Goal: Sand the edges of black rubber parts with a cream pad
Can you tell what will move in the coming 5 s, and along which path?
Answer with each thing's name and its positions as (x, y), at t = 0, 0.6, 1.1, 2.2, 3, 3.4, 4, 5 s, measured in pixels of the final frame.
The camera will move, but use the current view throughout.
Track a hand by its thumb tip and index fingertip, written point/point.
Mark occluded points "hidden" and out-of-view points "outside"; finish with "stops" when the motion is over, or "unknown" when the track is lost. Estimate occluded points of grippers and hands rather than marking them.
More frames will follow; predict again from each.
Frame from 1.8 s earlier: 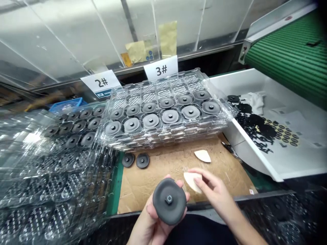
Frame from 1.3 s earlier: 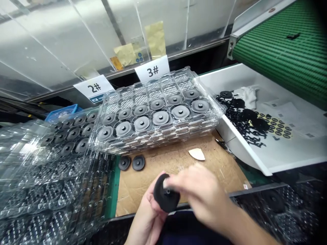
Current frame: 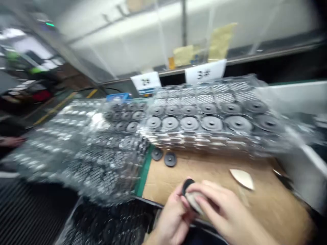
black rubber disc: (190, 192) (192, 190) (214, 197) (215, 191) (188, 189) (178, 198) (188, 187) (191, 165)
cream sanding pad: (195, 201) (213, 201) (228, 201) (218, 187) (182, 199) (178, 215) (192, 204) (201, 171)
left hand: (190, 196)/(197, 182) (197, 203)/(192, 176) (214, 203)/(209, 179) (207, 189)/(214, 179) (178, 199)/(181, 175) (173, 201)/(177, 176) (182, 189)/(184, 169) (186, 165)/(184, 156)

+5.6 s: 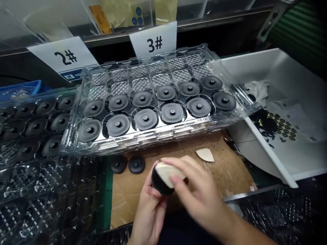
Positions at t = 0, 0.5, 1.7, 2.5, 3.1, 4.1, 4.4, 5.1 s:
black rubber disc: (161, 180) (166, 220) outside (164, 232) (155, 232) outside outside (180, 226)
cream sanding pad: (169, 174) (161, 229) (186, 183) outside (183, 183) (187, 192) (188, 195) outside
left hand: (154, 183)/(154, 165) (169, 225)/(161, 188) outside/(169, 210) (152, 244)/(173, 234) outside/(150, 201) outside/(171, 216) outside/(170, 221) outside/(184, 222)
right hand: (175, 182)/(164, 169) outside (191, 200)/(180, 192) outside (180, 200)/(171, 189) outside (193, 199)/(185, 192) outside

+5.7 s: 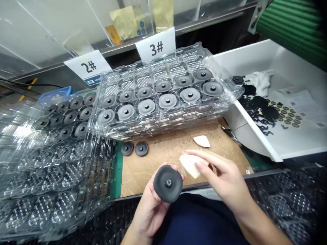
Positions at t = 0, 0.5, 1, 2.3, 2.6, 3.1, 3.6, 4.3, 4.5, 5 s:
black rubber disc: (168, 183) (162, 176) hidden (142, 188) (150, 190) (154, 188) (160, 179) (202, 50) (195, 64) (195, 64)
cream sanding pad: (192, 165) hidden hidden (171, 163) stops
black rubber disc: (326, 21) (326, 21) (326, 21) hidden hidden hidden hidden (214, 155) (220, 153) (223, 150)
right hand: (191, 168)/(182, 158) (164, 198)/(150, 189) (162, 197)/(150, 203) (161, 181)/(150, 173) (143, 198)/(145, 193) unknown

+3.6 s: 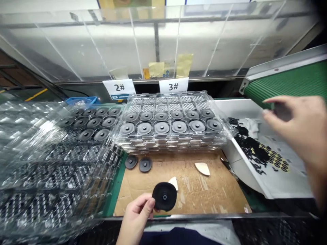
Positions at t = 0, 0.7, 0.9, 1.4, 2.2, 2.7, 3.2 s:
black rubber disc: (165, 197) (209, 98) (203, 104) stops
cream sanding pad: (174, 182) (174, 182) (174, 182) (174, 182) (174, 182) (173, 186) (171, 191)
black rubber disc: hidden (220, 181) (225, 179) (227, 176) (212, 203) (137, 194) (125, 188)
left hand: (156, 198)/(158, 206) (216, 95)/(211, 95) (209, 97)/(207, 94) (199, 151)/(211, 147) (206, 224)/(224, 212) (139, 201)/(141, 183) (124, 191)/(134, 179)

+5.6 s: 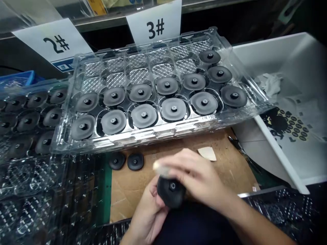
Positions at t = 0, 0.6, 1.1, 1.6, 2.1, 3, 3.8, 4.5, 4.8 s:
cream sanding pad: (162, 169) (184, 161) (184, 165) outside outside outside (220, 201) (190, 192) (197, 214)
black rubber disc: (172, 189) (160, 174) (156, 189) (170, 213) outside (187, 230) (189, 226) (166, 206) (167, 209)
left hand: (161, 193)/(167, 166) (150, 176)/(158, 162) (142, 195)/(147, 172) (162, 234)/(159, 193) outside/(170, 210) outside/(170, 197) (182, 244)/(175, 193) (155, 217)/(154, 184) (157, 217)/(159, 188)
right hand: (173, 176)/(161, 171) (188, 167)/(183, 157) (185, 171)/(179, 162) outside outside outside (221, 207)/(208, 194) (193, 189)/(184, 185) (198, 221)/(183, 204)

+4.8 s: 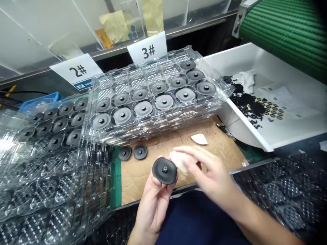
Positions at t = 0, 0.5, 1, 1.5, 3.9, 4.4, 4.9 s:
cream sanding pad: (181, 161) (189, 164) (197, 168) (196, 189) (180, 162) (166, 174) (137, 201)
black rubber disc: (165, 170) (161, 181) (167, 177) (163, 169) (159, 190) hidden hidden
left hand: (157, 173)/(158, 158) (159, 182)/(161, 164) (156, 180)/(158, 159) (155, 173)/(154, 157) (151, 205)/(163, 170) unknown
right hand: (182, 166)/(172, 157) (168, 192)/(155, 189) (197, 167)/(189, 161) (194, 183)/(187, 183) (183, 161)/(175, 156) (159, 192)/(144, 194) (154, 193)/(145, 196)

